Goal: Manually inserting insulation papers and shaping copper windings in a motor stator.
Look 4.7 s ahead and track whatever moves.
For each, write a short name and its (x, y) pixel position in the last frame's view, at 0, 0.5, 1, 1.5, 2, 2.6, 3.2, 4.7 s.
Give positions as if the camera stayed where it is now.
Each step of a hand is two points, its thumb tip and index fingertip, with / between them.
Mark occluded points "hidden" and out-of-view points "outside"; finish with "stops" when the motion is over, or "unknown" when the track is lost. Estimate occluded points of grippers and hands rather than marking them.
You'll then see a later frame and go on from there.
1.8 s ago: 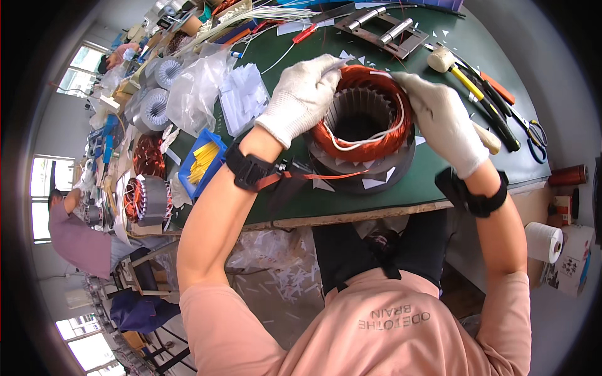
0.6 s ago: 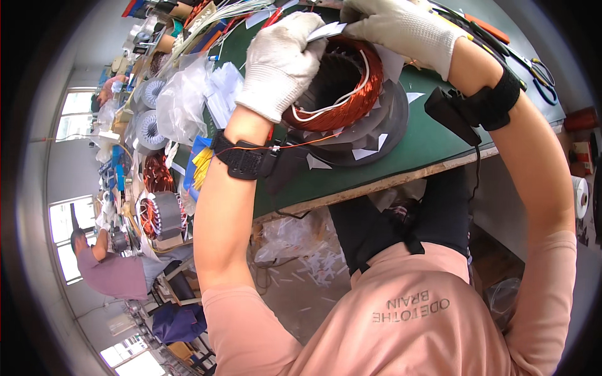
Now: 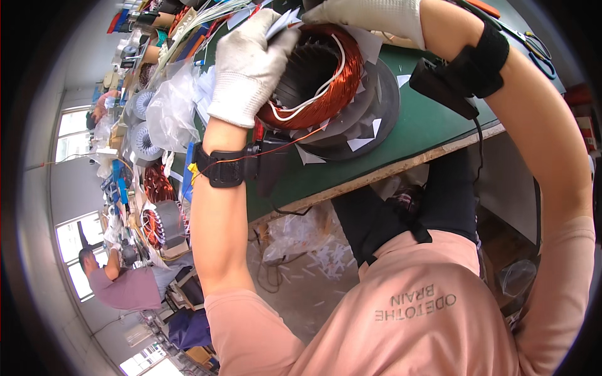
motor stator with copper windings: (315, 80) (314, 82) (318, 77) (329, 70) (312, 84) (315, 78) (311, 78) (306, 80)
bunch of white insulation papers: (284, 23) (270, 28) (261, 33) (274, 28) (254, 45) (265, 40) (269, 39) (181, 69)
needle-nose pliers: hidden hidden hidden hidden (464, 87) (462, 72) (385, 44) hidden
white insulation paper sheet: (369, 45) (355, 34) (348, 30) (341, 27) (333, 23) (333, 23) (333, 23) hidden
left hand: (296, 30)/(285, 25) (283, 35)/(282, 30) (280, 38)/(275, 33) (276, 38)/(270, 35) (274, 45)/(273, 43) (281, 45)/(276, 52) (281, 44)/(272, 46) (205, 64)/(218, 59)
right hand: (308, 18)/(311, 15) (296, 25)/(307, 26) (294, 17)/(313, 7) (253, 42)/(256, 37) (452, 54)/(452, 44) (479, 74)/(472, 66) (413, 55)/(407, 46) (301, 12)/(323, 14)

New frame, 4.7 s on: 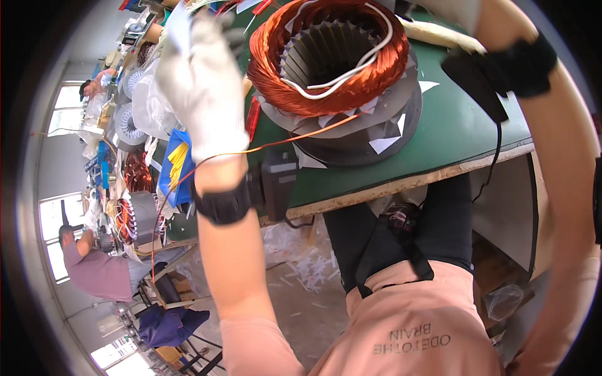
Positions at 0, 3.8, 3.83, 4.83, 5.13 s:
motor stator with copper windings: (329, 64) (329, 64) (329, 64) (337, 57) (340, 56)
bunch of white insulation papers: (179, 30) outside outside (280, 28) (287, 24)
white insulation paper sheet: hidden (510, 17) (513, 18) (427, 69) (420, 54)
left hand: (207, 26)/(224, 27) outside outside (280, 28)/(290, 12) (286, 25)/(295, 11)
right hand: outside/(352, 0) (497, 13)/outside (504, 13)/outside (395, 17)/(386, 14) (398, 13)/(379, 8)

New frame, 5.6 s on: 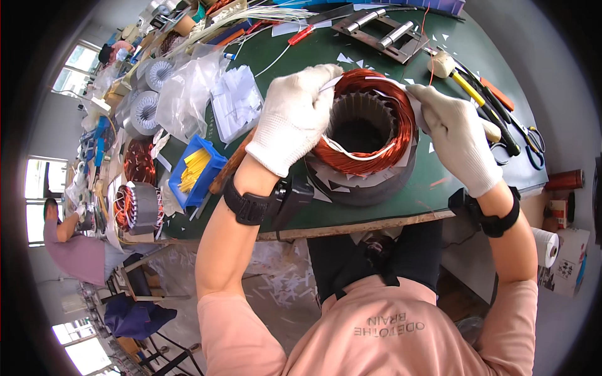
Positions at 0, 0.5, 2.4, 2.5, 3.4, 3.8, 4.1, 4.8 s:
bunch of white insulation papers: (329, 84) (350, 69) (320, 86) (319, 84) (351, 66) (304, 65) (343, 27) (293, 117)
white insulation paper sheet: (418, 111) (417, 107) (406, 98) (407, 98) (410, 96) (407, 97) (405, 97) (401, 98)
white insulation paper sheet: hidden hidden hidden hidden hidden hidden (361, 91) (414, 80)
left hand: (331, 84)/(340, 72) (351, 76)/(348, 67) (323, 98)/(313, 85) (322, 96)/(313, 82) (366, 72)/(368, 69) (328, 53)/(336, 55) (359, 43)/(403, 8) (314, 122)/(294, 110)
right hand: (421, 99)/(406, 85) (381, 67)/(384, 63) (367, 71)/(380, 72) (368, 70)/(380, 70) (417, 115)/(414, 117) (399, 75)/(391, 66) (357, 74)/(353, 59) (406, 76)/(398, 76)

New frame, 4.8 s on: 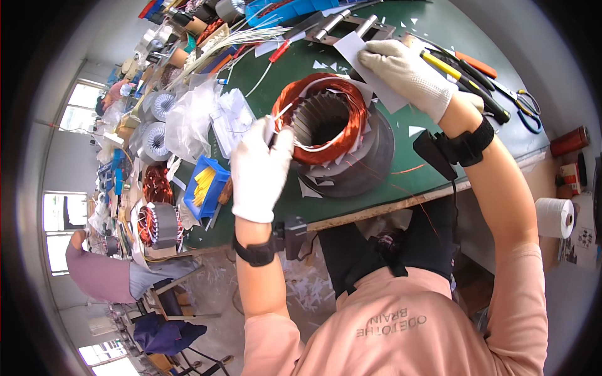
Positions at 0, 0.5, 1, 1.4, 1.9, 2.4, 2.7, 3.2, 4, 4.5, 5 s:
bunch of white insulation papers: (269, 130) (325, 147) (312, 153) (302, 148) (355, 94) (367, 89) (380, 95) (368, 58) (295, 89) (305, 88) (303, 90)
white insulation paper sheet: (371, 71) (357, 188) (340, 183) (343, 168) (378, 138) (368, 121) (369, 125) (364, 119) (372, 121) hidden hidden
left hand: (286, 131)/(270, 123) (331, 151)/(340, 122) (321, 154)/(327, 124) (309, 148)/(319, 119) (352, 100)/(350, 96) (350, 102)/(343, 96) (355, 109)/(346, 94) (353, 79)/(354, 76) (302, 95)/(295, 78) (302, 98)/(304, 78) (300, 99)/(301, 81)
right hand: (360, 70)/(357, 72) (374, 190)/(378, 181) (356, 198)/(361, 185) (360, 183)/(365, 168) (385, 153)/(388, 151) (373, 141)/(377, 146) (374, 146)/(376, 150) (368, 132)/(372, 140) (380, 113)/(373, 106) (375, 92)/(356, 83) (376, 93)/(359, 82)

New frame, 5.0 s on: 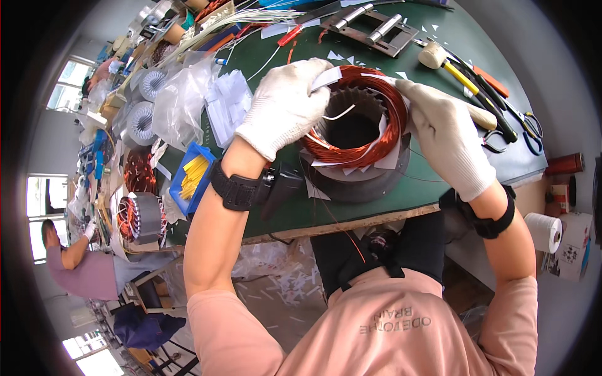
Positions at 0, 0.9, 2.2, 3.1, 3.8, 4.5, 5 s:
motor stator with copper windings: (354, 120) (354, 115) (331, 125) (342, 120) (340, 118) (335, 116) (341, 120)
bunch of white insulation papers: (325, 78) (337, 107) (294, 64) (299, 59) (307, 68) (306, 68) (312, 71)
needle-nose pliers: (490, 141) (490, 141) (490, 141) (490, 141) (470, 123) (442, 101) (407, 95)
white insulation paper sheet: hidden (411, 109) hidden (378, 68) stops
left hand: (322, 87)/(323, 67) (340, 101)/(337, 92) (312, 75)/(309, 74) (322, 69)/(317, 69) (324, 74)/(312, 77) (313, 73)/(303, 69) (319, 80)/(309, 66)
right hand: (411, 96)/(393, 80) (376, 64)/(374, 61) (331, 77)/(324, 64) (481, 114)/(480, 108) (464, 114)/(460, 104) (447, 117)/(443, 108) (424, 111)/(424, 109)

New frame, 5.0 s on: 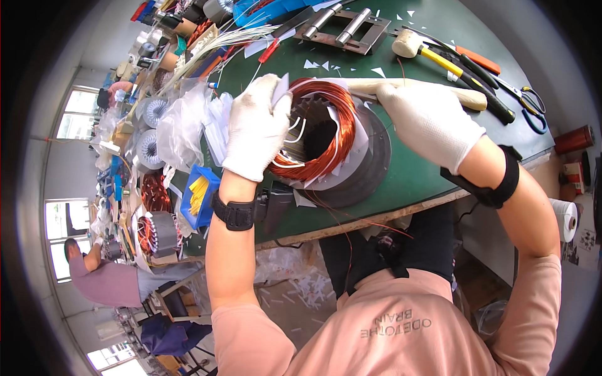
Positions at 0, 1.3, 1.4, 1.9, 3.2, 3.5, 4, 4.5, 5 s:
bunch of white insulation papers: (280, 90) (298, 90) (296, 91) (285, 96) (270, 84) (286, 109) (263, 68) (277, 148) (267, 148)
needle-nose pliers: (373, 97) (335, 72) (332, 73) (395, 93) (473, 155) stops
white insulation paper sheet: hidden hidden hidden hidden (334, 165) (367, 89) (413, 81) (335, 181) (331, 193)
left hand: (287, 98)/(278, 86) (297, 92)/(293, 83) (297, 93)/(293, 83) (296, 96)/(284, 90) (314, 33)/(347, 40) (314, 94)/(319, 79) (274, 88)/(277, 72) (284, 146)/(279, 121) (273, 140)/(275, 125)
right hand: (396, 109)/(397, 107) (369, 59)/(356, 48) (367, 59)/(354, 48) (413, 110)/(412, 101) (294, 143)/(303, 121) (361, 86)/(343, 89) (411, 76)/(389, 79) (355, 191)/(358, 174) (354, 205)/(357, 188)

